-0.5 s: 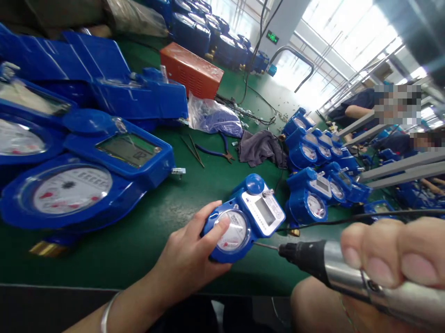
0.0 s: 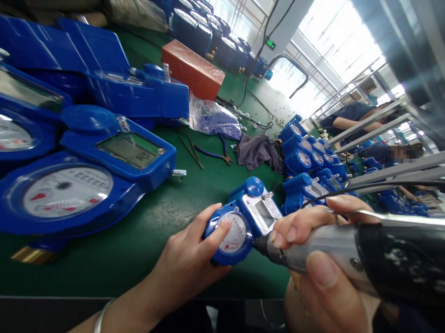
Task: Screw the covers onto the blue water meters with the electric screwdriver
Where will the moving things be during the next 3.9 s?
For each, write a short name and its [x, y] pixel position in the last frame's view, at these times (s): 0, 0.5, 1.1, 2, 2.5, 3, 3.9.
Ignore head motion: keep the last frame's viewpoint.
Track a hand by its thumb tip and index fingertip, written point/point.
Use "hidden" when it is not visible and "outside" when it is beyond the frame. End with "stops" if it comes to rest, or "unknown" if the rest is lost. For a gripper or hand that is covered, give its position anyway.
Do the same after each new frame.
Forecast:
silver and black electric screwdriver: [355, 254] [350, 261] [347, 252] [345, 263] [341, 251] [346, 255] [349, 256]
right hand: [320, 269]/[342, 209] [313, 274]/[338, 223] [319, 267]/[335, 212] [316, 265]/[335, 213] [317, 264]/[334, 209] [317, 263]/[335, 219] [318, 266]/[343, 231]

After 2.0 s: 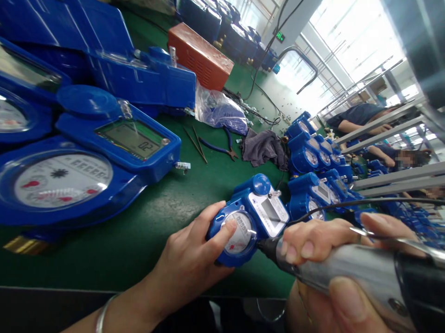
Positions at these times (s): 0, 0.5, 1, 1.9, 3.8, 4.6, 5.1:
blue water meter with white faceplate: [247, 222] [247, 223] [248, 223] [248, 222] [255, 237] [252, 234] [251, 233]
silver and black electric screwdriver: [372, 276] [363, 259] [369, 269] [377, 273] hidden [361, 158] [362, 163]
left hand: [226, 248]/[233, 227] [228, 248]/[231, 227] [226, 250]/[233, 226] [225, 250]/[235, 228] [249, 240]/[237, 194] unknown
right hand: [345, 279]/[371, 221] [346, 277]/[366, 215] [343, 276]/[363, 226] [346, 280]/[374, 241] unknown

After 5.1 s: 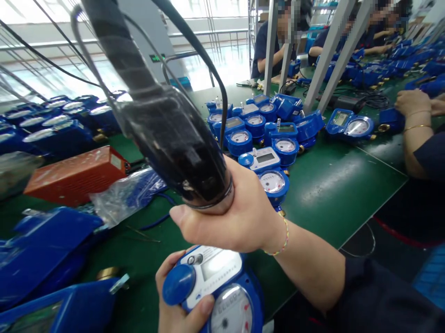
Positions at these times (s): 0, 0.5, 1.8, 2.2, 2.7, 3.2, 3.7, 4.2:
blue water meter with white faceplate: [219, 289] [218, 290] [221, 291] [221, 290] [222, 294] [231, 300] [228, 287] [230, 284]
silver and black electric screwdriver: [198, 176] [207, 183] [204, 181] [203, 185] [261, 171] [154, 280] [106, 276] [84, 309]
left hand: [213, 286]/[180, 254] [209, 286]/[180, 255] [210, 289]/[180, 256] [210, 287]/[181, 256] [210, 297]/[184, 258] [219, 308]/[212, 271] [227, 314]/[213, 271] [231, 311]/[217, 269]
right hand: [169, 230]/[186, 188] [172, 236]/[195, 186] [174, 234]/[199, 191] [171, 238]/[196, 192] [187, 229]/[200, 189] unknown

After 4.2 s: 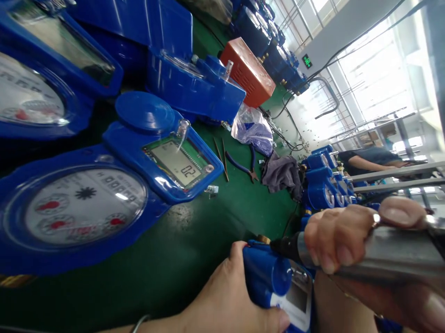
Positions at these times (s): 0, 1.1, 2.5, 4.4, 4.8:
blue water meter with white faceplate: [280, 291] [281, 291] [259, 291] [270, 278] [264, 278]
silver and black electric screwdriver: [382, 252] [381, 257] [264, 194] stops
left hand: [278, 320]/[254, 254] [277, 321]/[253, 249] [275, 278]/[242, 227] [273, 273]/[244, 224] [268, 275]/[229, 219]
right hand: outside/[404, 231] outside/[403, 257] [297, 234]/[291, 220] [266, 332]/[286, 260] [299, 315]/[279, 255]

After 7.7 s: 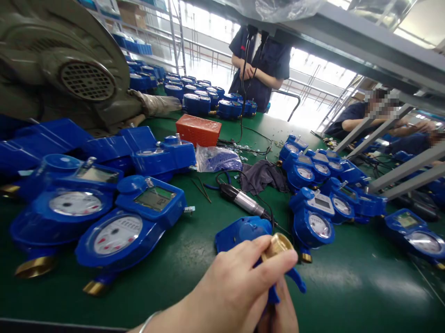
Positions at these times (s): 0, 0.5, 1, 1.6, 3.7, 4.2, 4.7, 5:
blue water meter with white faceplate: [250, 254] [255, 257] [280, 253] [263, 250] [258, 240] [235, 250] [230, 248] [224, 247]
silver and black electric screwdriver: [243, 201] [243, 201] [243, 201] [243, 201] [243, 201] [239, 200] [350, 178] [317, 225]
blue water meter with white faceplate: [313, 218] [313, 218] [313, 218] [313, 218] [318, 189] [312, 191] stops
left hand: [257, 279]/[289, 258] [308, 301]/[318, 276] [252, 231]/[249, 212] [241, 234]/[234, 218] [235, 236]/[230, 219] [238, 249]/[233, 221] stops
right hand: [275, 283]/[267, 264] [281, 270]/[273, 258] [307, 274]/[296, 250] [305, 270]/[291, 258] [297, 198]/[314, 189] [233, 205]/[238, 194] [360, 170]/[364, 149] [342, 218]/[344, 182]

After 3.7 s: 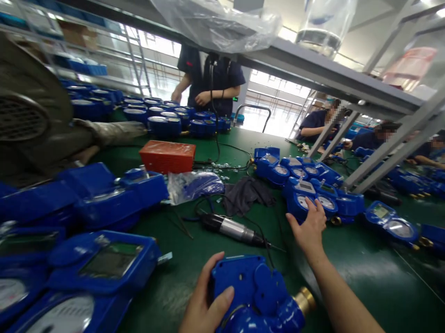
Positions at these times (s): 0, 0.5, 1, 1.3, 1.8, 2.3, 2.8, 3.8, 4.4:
blue water meter with white faceplate: [254, 298] [228, 327] [221, 324] [214, 325] [200, 322] [197, 323] [194, 326] [194, 332] outside
silver and black electric screwdriver: [233, 228] [227, 228] [332, 190] [320, 257] [286, 274] [286, 274] [259, 281] [275, 283] [271, 309]
left hand: [227, 282]/[219, 257] [233, 297]/[223, 259] [232, 290]/[223, 259] [234, 291]/[224, 260] [225, 284]/[226, 260] [204, 255]/[219, 259] [238, 298]/[221, 257] [238, 300]/[225, 269] [237, 301]/[224, 269]
right hand: [286, 212]/[300, 200] [220, 237]/[224, 222] [337, 184]/[336, 164] [337, 252]/[330, 212] [288, 289]/[265, 273] [274, 288]/[271, 229] [220, 306]/[226, 248] [240, 312]/[254, 257] [238, 329]/[245, 277]

